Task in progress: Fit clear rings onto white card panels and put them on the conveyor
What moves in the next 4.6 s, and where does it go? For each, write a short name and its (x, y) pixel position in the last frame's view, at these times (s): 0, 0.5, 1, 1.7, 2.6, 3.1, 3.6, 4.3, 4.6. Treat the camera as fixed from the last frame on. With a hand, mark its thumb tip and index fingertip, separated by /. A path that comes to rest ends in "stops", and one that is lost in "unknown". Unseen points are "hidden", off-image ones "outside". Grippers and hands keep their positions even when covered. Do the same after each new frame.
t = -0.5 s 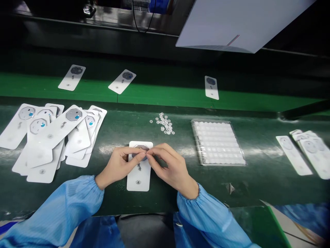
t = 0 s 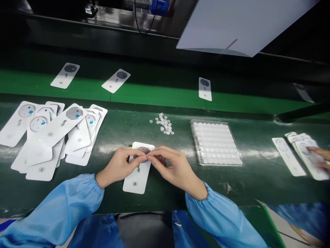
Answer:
white card panel: (138, 168) (138, 166) (138, 167) (135, 165) (143, 74) stops
white card panel: (116, 81) (116, 81) (116, 81) (116, 81) (76, 77) (103, 99) (157, 143) (138, 159) (139, 159)
small blue film tab: hidden hidden hidden hidden hidden hidden (150, 127) (141, 144) (142, 143)
left hand: (146, 157)/(149, 159) (147, 160)/(149, 155) (145, 158)/(140, 134) (144, 153)/(136, 135) (85, 78)/(61, 64) unknown
right hand: (149, 157)/(146, 159) (148, 156)/(146, 160) (146, 153)/(146, 158) (144, 156)/(140, 158) (133, 108)/(131, 114) (159, 135)/(151, 135) (151, 137)/(145, 139) (150, 153)/(139, 145) (148, 154)/(137, 147)

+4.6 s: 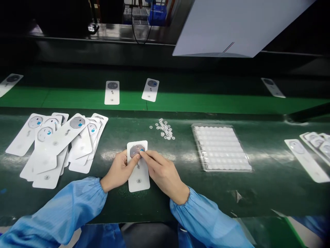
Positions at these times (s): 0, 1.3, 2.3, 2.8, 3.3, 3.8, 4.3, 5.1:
small clear ring: hidden hidden (173, 133) (159, 150) (167, 149) (147, 159) (147, 156) (144, 154)
left hand: (143, 155)/(141, 160) (144, 153)/(142, 150) unknown

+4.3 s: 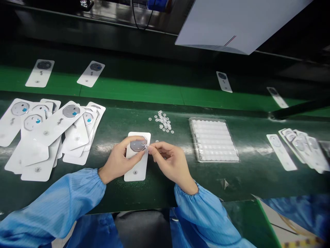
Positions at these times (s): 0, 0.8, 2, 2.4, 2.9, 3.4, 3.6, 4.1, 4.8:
white card panel: (137, 156) (135, 159) (117, 68) stops
white card panel: (91, 74) (91, 74) (61, 40) (140, 158) (140, 161) (139, 160) (139, 161) (139, 160) (142, 157)
small blue film tab: hidden hidden (71, 30) (143, 144) (143, 145) (143, 145) (143, 144) (151, 145) hidden
left hand: (145, 153)/(144, 140) (145, 155)/(127, 125) (77, 65)/(74, 68) (144, 141)/(141, 141) (143, 141)/(143, 146) (143, 141)/(144, 145) (143, 142)/(145, 144) (143, 142)/(143, 145) (148, 146)/(143, 137)
right hand: (147, 148)/(147, 153) (141, 147)/(145, 146) (131, 111)/(128, 117) (144, 152)/(140, 154) (149, 152)/(140, 146) (147, 149)/(139, 142) (146, 147)/(140, 142) (152, 140)/(150, 145) (195, 165)/(188, 158)

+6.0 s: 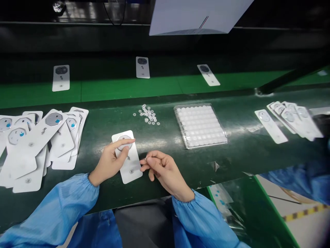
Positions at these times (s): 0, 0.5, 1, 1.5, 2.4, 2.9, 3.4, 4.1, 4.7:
white card panel: (127, 156) (118, 160) (126, 164) (116, 167) (111, 164) (107, 163) (108, 162) (98, 98) (76, 75)
white card panel: (143, 68) (143, 68) (143, 68) (143, 68) (143, 68) (143, 68) (143, 68) (143, 68) (133, 108)
small clear ring: (146, 160) (144, 158) (141, 156) (139, 153) (135, 153) (130, 150) hidden hidden hidden
left hand: (130, 147)/(134, 142) (136, 153)/(137, 156) (138, 155)/(139, 157) (140, 158)/(141, 156) (136, 156)/(135, 143) (133, 155)/(121, 125) (130, 153)/(116, 128) (109, 87)/(95, 74) unknown
right hand: (147, 158)/(146, 161) (153, 152)/(150, 153) (216, 167)/(211, 164) (140, 154)/(141, 161) (135, 153)/(137, 158) (132, 151)/(133, 156) (129, 152)/(136, 152) (116, 103)/(121, 107) (125, 96)/(125, 98)

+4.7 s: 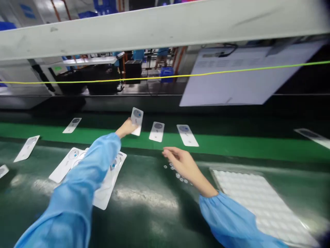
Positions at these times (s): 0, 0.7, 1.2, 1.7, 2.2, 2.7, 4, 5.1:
white card panel: (164, 170) (160, 216) (158, 216) (155, 220) (154, 218) (164, 215) (169, 212) (163, 218)
right hand: (163, 151)/(161, 151) (170, 207)/(167, 209) (170, 208)/(163, 201) (166, 202)/(160, 200) (196, 210)/(196, 218) unknown

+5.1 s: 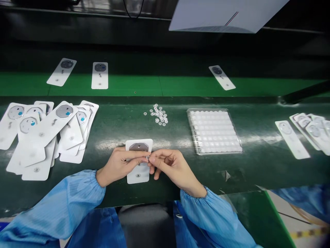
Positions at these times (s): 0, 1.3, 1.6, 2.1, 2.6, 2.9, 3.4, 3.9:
white card panel: (138, 161) (135, 161) (134, 158) (119, 98) (130, 62) stops
white card panel: (100, 75) (100, 75) (100, 75) (100, 75) (64, 50) (144, 150) (138, 155) (139, 158)
small clear ring: (148, 158) (142, 148) (141, 147) hidden hidden hidden hidden hidden
left hand: (146, 159)/(150, 155) (145, 157)/(127, 123) (141, 149)/(123, 121) (101, 87)/(88, 72) (94, 67)/(90, 64) (148, 144)/(145, 137) (145, 140)/(144, 140) (146, 143)/(144, 142)
right hand: (148, 161)/(148, 164) (142, 149)/(146, 152) (142, 146)/(138, 146) (132, 105)/(135, 115) (134, 105)/(133, 109) (142, 149)/(142, 157) (138, 156)/(139, 164) (152, 147)/(142, 143)

